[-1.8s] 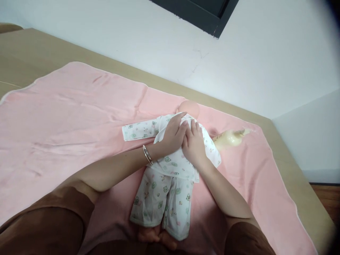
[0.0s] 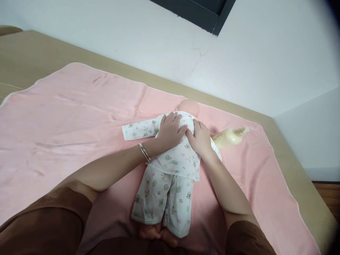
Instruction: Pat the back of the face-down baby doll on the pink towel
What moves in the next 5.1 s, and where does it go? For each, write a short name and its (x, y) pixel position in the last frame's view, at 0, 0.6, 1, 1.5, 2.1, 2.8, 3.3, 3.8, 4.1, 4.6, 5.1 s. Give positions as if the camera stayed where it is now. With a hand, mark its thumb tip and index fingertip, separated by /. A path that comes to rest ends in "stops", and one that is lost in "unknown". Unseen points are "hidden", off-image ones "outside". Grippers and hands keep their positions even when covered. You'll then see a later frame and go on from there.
left hand: (185, 126)/(181, 116) (186, 132)/(186, 122) (184, 126)/(182, 117) (187, 130)/(186, 118) (186, 129)/(185, 120) (185, 127)/(184, 120) (183, 127)/(183, 118) (182, 128)/(183, 121) (183, 127)/(184, 119) stops

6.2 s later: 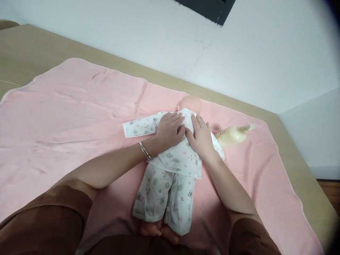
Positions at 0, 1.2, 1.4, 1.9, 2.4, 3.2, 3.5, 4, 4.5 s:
left hand: (183, 125)/(185, 119) (184, 122)/(183, 112) (184, 128)/(186, 108) (183, 125)/(186, 112) (185, 125)/(187, 114) (223, 178)/(227, 167) (231, 113)/(241, 126) (227, 121)/(238, 132) (213, 135)/(226, 146)
right hand: (187, 129)/(192, 117) (189, 126)/(194, 113) (189, 129)/(193, 112) (185, 131)/(183, 119) (193, 128)/(187, 121) (260, 110)/(252, 102) (238, 112)/(233, 110) (233, 114)/(234, 111) (236, 116)/(236, 109)

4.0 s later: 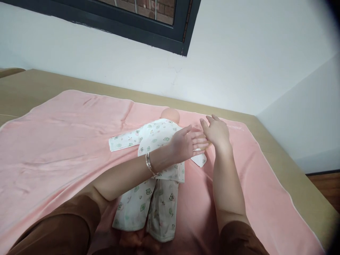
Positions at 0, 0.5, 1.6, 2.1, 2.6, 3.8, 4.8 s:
left hand: (193, 125)/(207, 133) (179, 137)/(192, 146) (184, 144)/(204, 150) (174, 143)/(191, 143) (160, 123)/(169, 120) (160, 130)/(166, 124) (167, 135)/(163, 125)
right hand: (202, 119)/(206, 117) (205, 120)/(206, 115) (167, 166)/(170, 128) (139, 206)/(146, 165) (158, 147)/(157, 125) (161, 146)/(155, 135) (170, 135)/(173, 126)

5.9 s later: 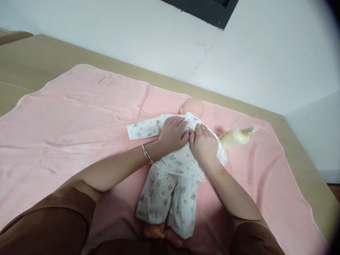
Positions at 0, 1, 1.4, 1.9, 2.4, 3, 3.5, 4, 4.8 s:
left hand: (187, 131)/(188, 124) (186, 129)/(187, 118) (186, 129)/(187, 118) (186, 129)/(188, 118) (187, 130)/(188, 123) (187, 129)/(188, 123) (186, 129)/(190, 118) (186, 129)/(188, 120) (183, 124)/(186, 116)
right hand: (192, 130)/(196, 123) (193, 129)/(194, 120) (193, 129)/(194, 119) (192, 129)/(194, 119) (192, 131)/(195, 123) (192, 131)/(195, 124) (193, 129)/(195, 118) (193, 130)/(195, 120) (184, 138)/(186, 122)

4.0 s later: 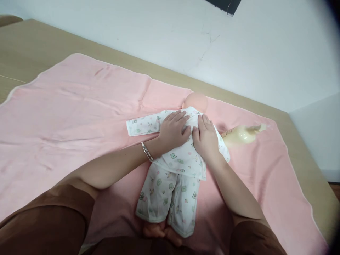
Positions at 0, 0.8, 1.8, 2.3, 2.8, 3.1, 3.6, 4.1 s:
left hand: (188, 126)/(190, 117) (186, 121)/(189, 112) (186, 120)/(188, 114) (186, 120)/(189, 115) (189, 123)/(191, 113) (202, 158)/(207, 142) (238, 112)/(252, 121) (227, 124)/(241, 137)
right hand: (196, 128)/(198, 117) (186, 135)/(189, 119) (188, 135)/(188, 120) (187, 135)/(187, 120) (212, 128)/(217, 107) (248, 122)/(252, 105) (241, 121)/(256, 110) (234, 121)/(245, 110)

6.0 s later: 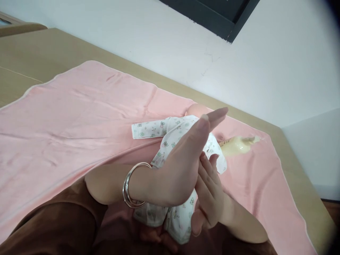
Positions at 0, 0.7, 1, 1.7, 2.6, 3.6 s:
left hand: (199, 119)/(224, 111) (193, 117)/(196, 122) (189, 119)/(194, 122) (186, 119)/(192, 122) (190, 127)/(196, 122) (191, 128)/(195, 126)
right hand: (184, 236)/(195, 178) (184, 144)/(180, 133) (194, 135)/(200, 124) (186, 142)/(189, 128) (191, 135)/(193, 122) (192, 135)/(194, 124)

